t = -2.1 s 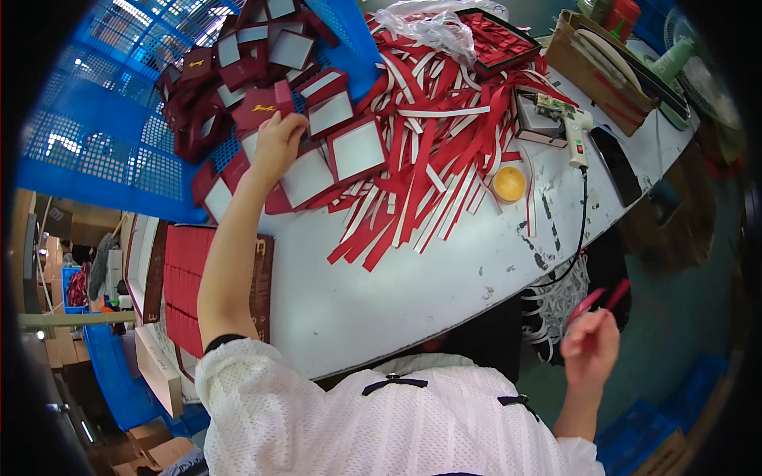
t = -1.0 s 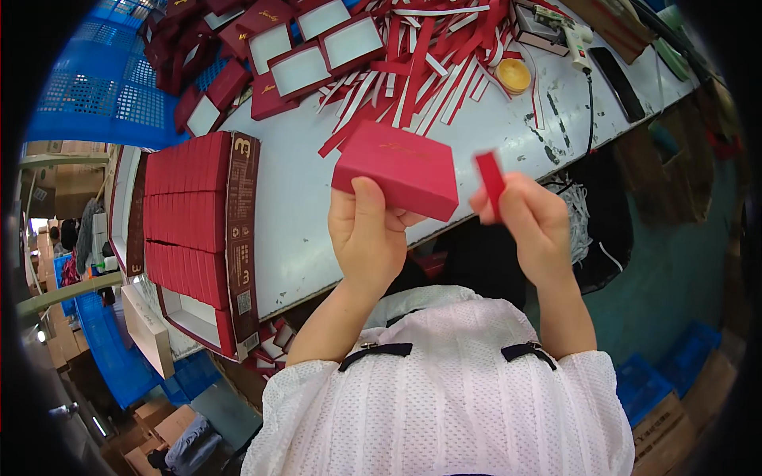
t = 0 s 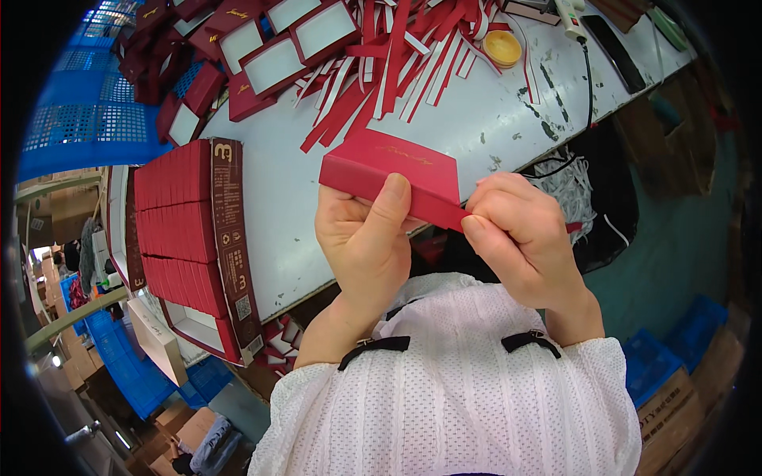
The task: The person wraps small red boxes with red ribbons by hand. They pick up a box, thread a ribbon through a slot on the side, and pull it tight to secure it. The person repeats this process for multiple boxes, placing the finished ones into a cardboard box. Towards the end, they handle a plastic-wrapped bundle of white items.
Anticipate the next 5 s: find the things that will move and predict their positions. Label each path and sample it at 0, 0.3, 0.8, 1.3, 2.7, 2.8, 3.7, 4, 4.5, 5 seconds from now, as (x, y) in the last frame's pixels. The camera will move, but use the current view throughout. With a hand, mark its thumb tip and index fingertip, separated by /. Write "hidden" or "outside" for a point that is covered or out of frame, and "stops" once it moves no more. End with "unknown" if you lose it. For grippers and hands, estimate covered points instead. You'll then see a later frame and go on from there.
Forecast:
red jewelry box lid: (391, 173) (385, 174) (406, 187) (410, 181) (379, 162) (393, 165) (419, 188) (427, 207) (422, 216) (399, 217)
red ribbon strip: (450, 215) (446, 206) (425, 214) (437, 204) (436, 192) (434, 193) (467, 230) (464, 233) (452, 240) (430, 234)
left hand: (387, 180)/(386, 155) (327, 181)/(351, 160) (323, 200)/(368, 173) (325, 180)/(368, 164) (324, 159)/(358, 145) (317, 162)/(347, 149) (374, 171)/(416, 157) (386, 177)/(433, 166) (389, 187)/(418, 179) (360, 186)/(397, 174)
right hand: (470, 224)/(484, 230) (503, 196)/(496, 177) (490, 199)/(482, 177) (512, 184)/(504, 163) (501, 192)/(498, 179) (509, 183)/(503, 165) (493, 200)/(507, 179) (470, 226)/(490, 193) (455, 252)/(446, 230) (447, 228)/(452, 211)

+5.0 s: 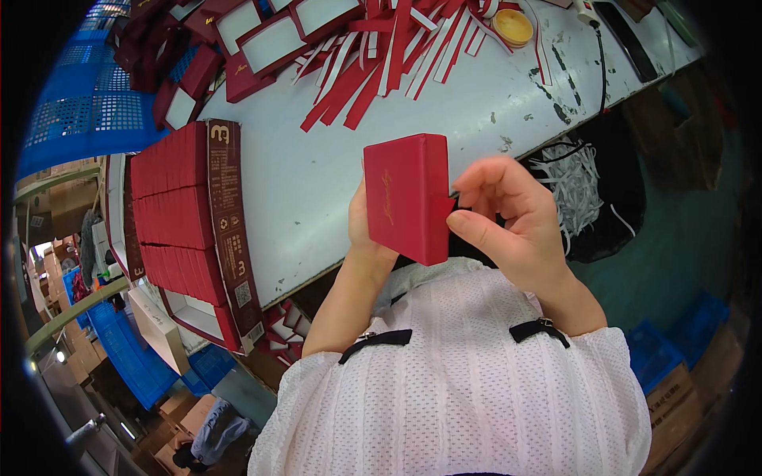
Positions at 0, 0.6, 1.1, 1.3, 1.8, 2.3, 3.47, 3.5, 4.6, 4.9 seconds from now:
red jewelry box lid: (406, 198) (418, 207) (413, 202) (403, 199) (413, 197) (352, 284) hidden hidden hidden hidden
red ribbon strip: (439, 217) (451, 226) (447, 219) (433, 214) (419, 193) (349, 274) hidden hidden hidden hidden
red ribbon strip: hidden hidden hidden hidden hidden hidden (343, 178) (354, 170) (384, 289) (304, 287)
white backing strip: hidden hidden hidden hidden hidden hidden (337, 223) (341, 221) (547, 205) (598, 152)
left hand: (365, 165)/(403, 152) (373, 165)/(418, 157) (375, 170)/(413, 160) (376, 173)/(405, 179) (323, 204)/(343, 159) (325, 284)/(322, 282) (343, 234)/(359, 234) (347, 229)/(366, 230) (204, 310)/(228, 320) (198, 341)/(214, 348)
right hand: (458, 210)/(464, 192) (461, 227)/(468, 221) (453, 229)/(463, 202) (431, 261)/(427, 212) (420, 186)/(428, 216) (409, 50)/(365, 27) (363, 225)/(351, 215) (369, 221)/(354, 213) (596, 161)/(613, 149) (613, 164)/(630, 153)

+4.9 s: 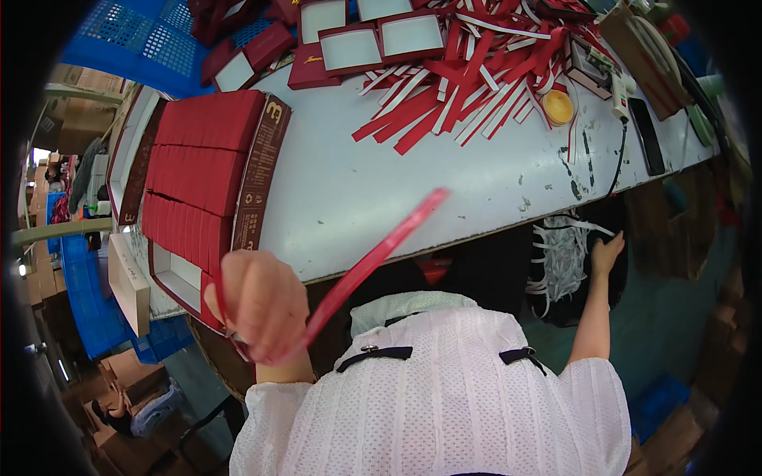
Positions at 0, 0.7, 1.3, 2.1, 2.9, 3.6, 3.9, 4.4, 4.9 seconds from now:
red jewelry box lid: (351, 49) (341, 47) (417, 134) (435, 198) (416, 193) (416, 201) (430, 207) (438, 174) (429, 193)
red ribbon strip: (351, 280) (588, 329) (535, 228) (477, 250) (474, 247) (456, 231) (449, 233) (478, 218) (460, 225)
left hand: (224, 305)/(235, 317) (383, 69)/(381, 57) (344, 132)/(390, 117) (410, 202)/(441, 178) (432, 213)/(436, 186) (348, 196)/(388, 178) (350, 195)/(393, 178) (435, 175)/(462, 162) (368, 172)/(411, 165)
right hand: (602, 239)/(620, 232) (706, 311)/(674, 330) (531, 218)/(515, 231) (490, 261)/(499, 278) (491, 263)/(501, 271) (516, 218)/(508, 195) (514, 224)/(509, 207) (497, 228)/(512, 209) (523, 219)/(521, 203)

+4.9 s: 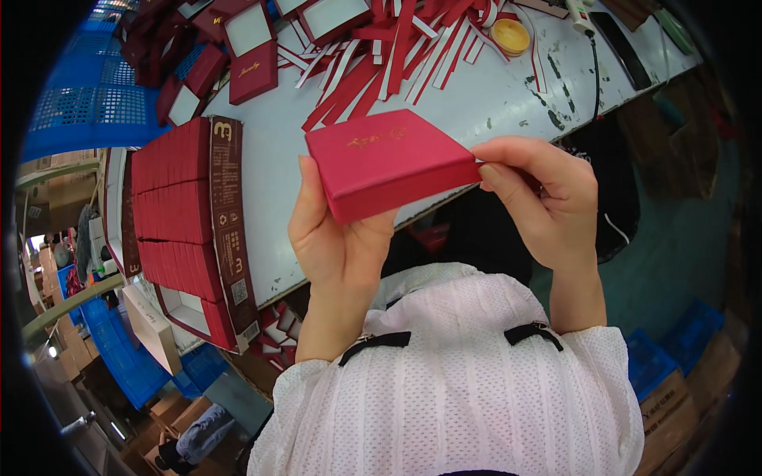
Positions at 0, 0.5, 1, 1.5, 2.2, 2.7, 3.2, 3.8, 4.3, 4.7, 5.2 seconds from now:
red jewelry box lid: (388, 162) (399, 137) (401, 158) (419, 171) (408, 186) (393, 233) (158, 340) (219, 321) hidden hidden hidden
red ribbon strip: (411, 192) (437, 178) (423, 191) (478, 220) (448, 203) (397, 227) (157, 357) hidden hidden hidden hidden
red ribbon strip: hidden hidden hidden hidden hidden hidden hidden (339, 105) (354, 203) (401, 254) (405, 179)
white backing strip: hidden hidden hidden hidden hidden hidden hidden hidden (363, 228) (370, 181) (504, 154)
left hand: (297, 162)/(333, 141) (360, 151)/(386, 121) (311, 163)/(351, 137) (362, 155)/(411, 132) (366, 164)/(402, 150) (392, 233)/(380, 214) (163, 379)/(163, 366) (207, 320)/(216, 319) (319, 245)/(316, 232) (383, 195)/(396, 195) (368, 201)/(374, 192)
right hand: (492, 166)/(482, 148) (472, 192)/(469, 160) (495, 157)/(489, 136) (506, 184)/(518, 152) (456, 201)/(448, 189) (395, 182)/(396, 200) (404, 18)/(415, 13) (368, 134)/(344, 124) (359, 216)/(341, 195) (409, 194)/(400, 181) (551, 148)/(543, 144)

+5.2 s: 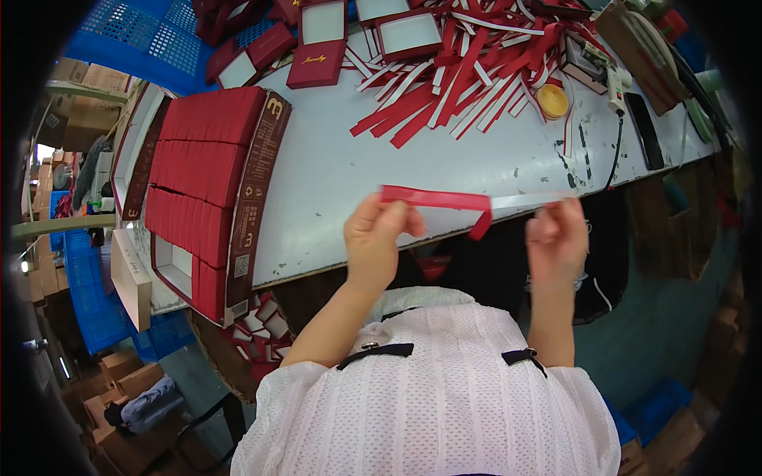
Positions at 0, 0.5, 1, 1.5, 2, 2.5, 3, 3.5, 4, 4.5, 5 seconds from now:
red jewelry box lid: (317, 64) (317, 64) (317, 64) (368, 73) (456, 177) (446, 194) (432, 178) (425, 184) (428, 160) (443, 183) (439, 175)
red ribbon strip: (441, 200) (303, 243) (524, 310) (529, 240) (524, 202) (478, 244) (474, 232) (460, 210) (460, 202) (444, 207) (452, 207)
white backing strip: (530, 200) (599, 239) hidden hidden hidden hidden hidden hidden hidden hidden hidden
left hand: (404, 210)/(411, 203) (211, 252)/(218, 253) (434, 119)/(413, 73) (402, 109)/(332, 78) (434, 210)/(448, 179) (405, 195)/(448, 182) (433, 194)/(439, 163) (345, 175)/(380, 159) (400, 172)/(421, 147) (363, 162)/(402, 153) (367, 160)/(412, 150)
right hand: (567, 205)/(562, 200) (619, 230)/(626, 226) (627, 290)/(593, 280) (504, 251)/(499, 244) (506, 184)/(514, 182) (486, 256)/(507, 275) (490, 244)/(502, 260) (515, 199)/(508, 178) (486, 211)/(485, 191) (513, 205)/(508, 182) (511, 196)/(511, 174)

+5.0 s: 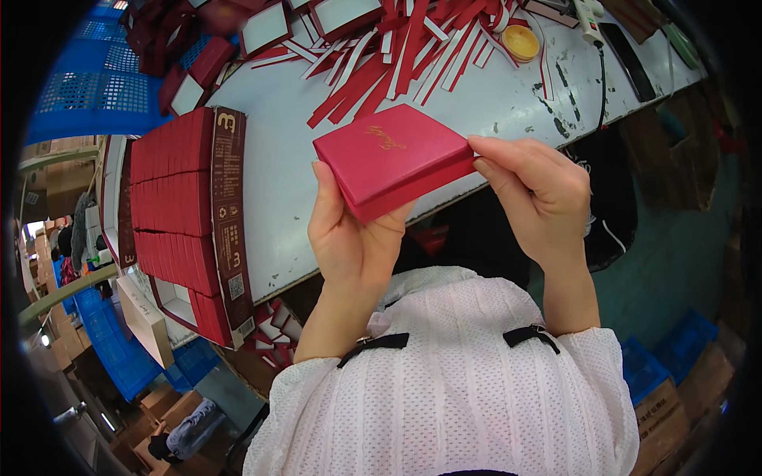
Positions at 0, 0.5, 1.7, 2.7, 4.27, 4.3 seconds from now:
red jewelry box lid: (392, 159) (396, 167) (383, 218) (212, 315) hidden hidden
red ribbon strip: (417, 190) (477, 194) (396, 211) hidden hidden hidden
white backing strip: hidden hidden hidden hidden (554, 188) (584, 185)
left hand: (310, 163)/(355, 138) (314, 173)/(360, 146) (401, 222)/(379, 186) (196, 311)/(207, 315) (196, 273)/(191, 261) (191, 281)/(186, 267)
right hand: (486, 161)/(478, 137) (514, 176)/(516, 130) (394, 166)/(395, 183) (358, 100)/(367, 96) (608, 187)/(605, 176) (607, 190)/(605, 180)

